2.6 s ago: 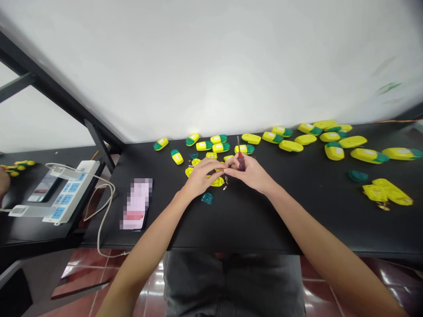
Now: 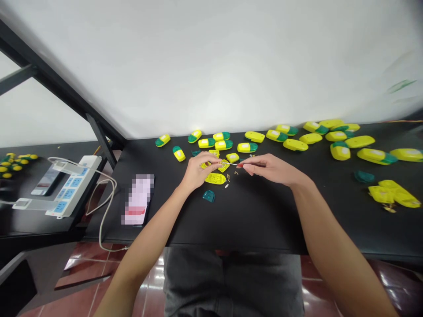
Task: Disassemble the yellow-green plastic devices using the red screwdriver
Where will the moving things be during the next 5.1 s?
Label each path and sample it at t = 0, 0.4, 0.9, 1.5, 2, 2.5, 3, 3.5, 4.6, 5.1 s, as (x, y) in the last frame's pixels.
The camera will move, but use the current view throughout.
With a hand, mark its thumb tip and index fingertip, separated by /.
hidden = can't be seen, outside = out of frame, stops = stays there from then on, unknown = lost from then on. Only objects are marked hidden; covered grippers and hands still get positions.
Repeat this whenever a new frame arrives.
right hand: (241, 166)/(251, 177) (241, 164)/(240, 180) (237, 165)/(239, 175) (238, 164)/(237, 173) (240, 164)/(239, 171) (239, 169)/(240, 170) (240, 166)/(240, 171) (239, 168)/(237, 167) stops

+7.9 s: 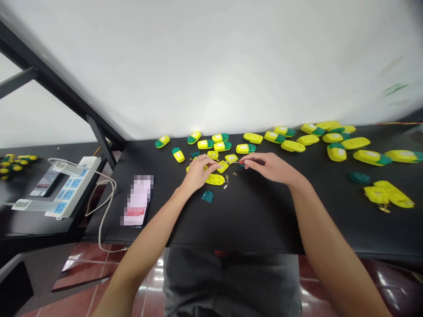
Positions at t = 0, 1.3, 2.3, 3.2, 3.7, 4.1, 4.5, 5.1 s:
small brass terminal: hidden hidden hidden (213, 165) (223, 171) (224, 170) (224, 168) (223, 166)
left hand: (221, 166)/(218, 169) (194, 160)/(201, 156) (194, 169)/(198, 163) (212, 168)/(211, 164) (224, 174)/(223, 172) (225, 173)/(223, 173) (225, 172)/(225, 168) (224, 169)/(224, 168)
right hand: (243, 162)/(239, 166) (244, 165)/(245, 168) (245, 157)/(248, 166) (234, 167)/(248, 168) (222, 176)/(228, 175) (222, 174)/(235, 173) (224, 170)/(241, 170) (223, 172)/(239, 171)

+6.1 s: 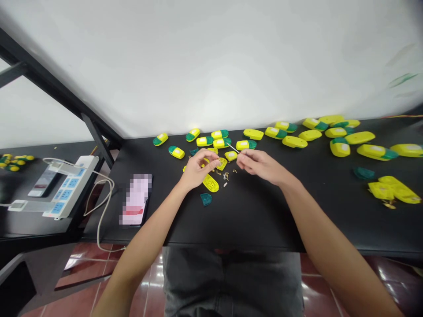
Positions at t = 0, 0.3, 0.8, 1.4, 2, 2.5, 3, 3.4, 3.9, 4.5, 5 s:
red screwdriver: (241, 154) (239, 164) (240, 164) (240, 165) (240, 165) (241, 167) (241, 162) stops
right hand: (234, 157)/(241, 167) (238, 162)/(239, 173) (238, 165)/(240, 174) (238, 164)/(239, 173) (237, 164)/(239, 174) (238, 170)/(236, 177) (237, 165)/(238, 169) (238, 165)/(238, 166) (238, 164)/(238, 170) (239, 165)/(238, 170) (238, 168)/(235, 168)

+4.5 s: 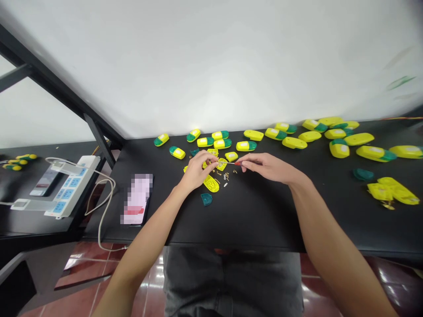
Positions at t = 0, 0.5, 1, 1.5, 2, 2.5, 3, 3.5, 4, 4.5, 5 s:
red screwdriver: (241, 163) (241, 164) (242, 164) (241, 163) (241, 163) (243, 164) (242, 164) (245, 165) (248, 153) (244, 154) (243, 156)
left hand: (218, 163)/(217, 163) (218, 164)/(217, 164) (218, 164)/(218, 164) (219, 164)/(217, 164) (219, 164)/(218, 165) (219, 164)/(217, 165) (219, 165)/(217, 166) (205, 156)/(206, 154) (188, 157)/(194, 147) (199, 168)/(197, 149) (190, 161)/(190, 143)
right hand: (239, 165)/(238, 171) (239, 168)/(235, 168) (239, 168)/(235, 167) (240, 166)/(236, 168) (240, 165)/(235, 166) (240, 166)/(236, 165) (240, 165)/(236, 166) (242, 168)/(240, 168) (244, 156)/(243, 161) (242, 158)/(241, 161) (240, 161)/(240, 161)

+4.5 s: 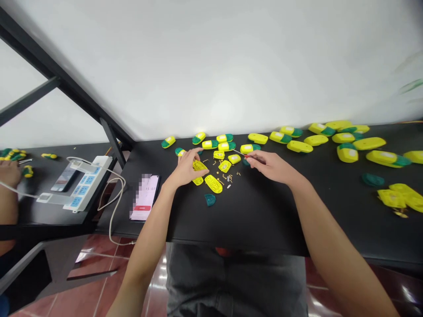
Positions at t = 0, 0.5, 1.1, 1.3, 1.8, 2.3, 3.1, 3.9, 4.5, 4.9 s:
red screwdriver: (248, 157) (246, 158) (247, 157) (247, 158) (242, 157) (250, 162) (252, 167) (252, 171) stops
yellow-green plastic device: (180, 152) (175, 151) stops
small yellow inner plate: (219, 155) (219, 155) (219, 155) (219, 155) (219, 155) (219, 155) (219, 155) (220, 156) (228, 162) (228, 162)
left hand: (203, 169)/(202, 151) (195, 162)/(195, 146) (188, 159)/(194, 151) (189, 157)/(194, 152) (215, 166)/(214, 153) (217, 166)/(216, 161) (213, 167)/(216, 163) (219, 169)/(221, 158) (208, 158)/(211, 152) (205, 158)/(206, 154)
right hand: (245, 160)/(245, 164) (244, 163)/(244, 163) (245, 162)/(245, 163) (244, 163)/(245, 163) (238, 162)/(239, 162) (245, 166)/(249, 165) (251, 171)/(251, 169) (243, 163)/(239, 161) (260, 155)/(251, 149) (263, 157)/(254, 154)

